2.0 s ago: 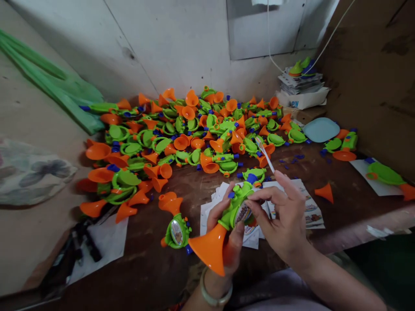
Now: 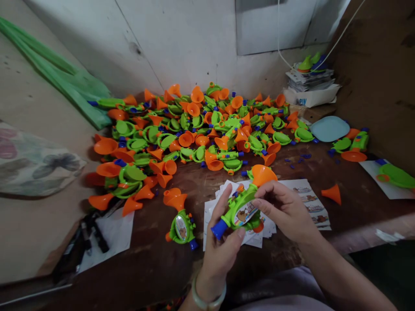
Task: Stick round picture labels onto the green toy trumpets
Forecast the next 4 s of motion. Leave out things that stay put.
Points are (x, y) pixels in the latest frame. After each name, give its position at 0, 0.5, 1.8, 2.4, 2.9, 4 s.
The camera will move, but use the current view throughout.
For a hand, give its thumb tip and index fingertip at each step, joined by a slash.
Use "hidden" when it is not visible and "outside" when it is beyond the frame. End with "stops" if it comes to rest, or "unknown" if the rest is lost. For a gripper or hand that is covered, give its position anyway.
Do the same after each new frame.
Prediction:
green toy trumpet with orange bell: (243, 207) (241, 208) (153, 232) stops
oval picture label: (246, 213) (245, 214) (153, 235) stops
white label backing sheet: hidden hidden (242, 215) (243, 210) (245, 206) (238, 219)
oval picture label: hidden hidden (250, 214) hidden hidden (273, 197)
left hand: (245, 226)/(230, 190) (240, 222)/(227, 195) (237, 191)/(235, 182) (238, 199)/(237, 189) (239, 203)/(237, 193) (224, 191)/(219, 187)
right hand: (249, 201)/(256, 202) (252, 199)/(252, 201) (257, 215)/(251, 201) (262, 213)/(254, 220) (261, 214)/(253, 213) (271, 224)/(276, 210)

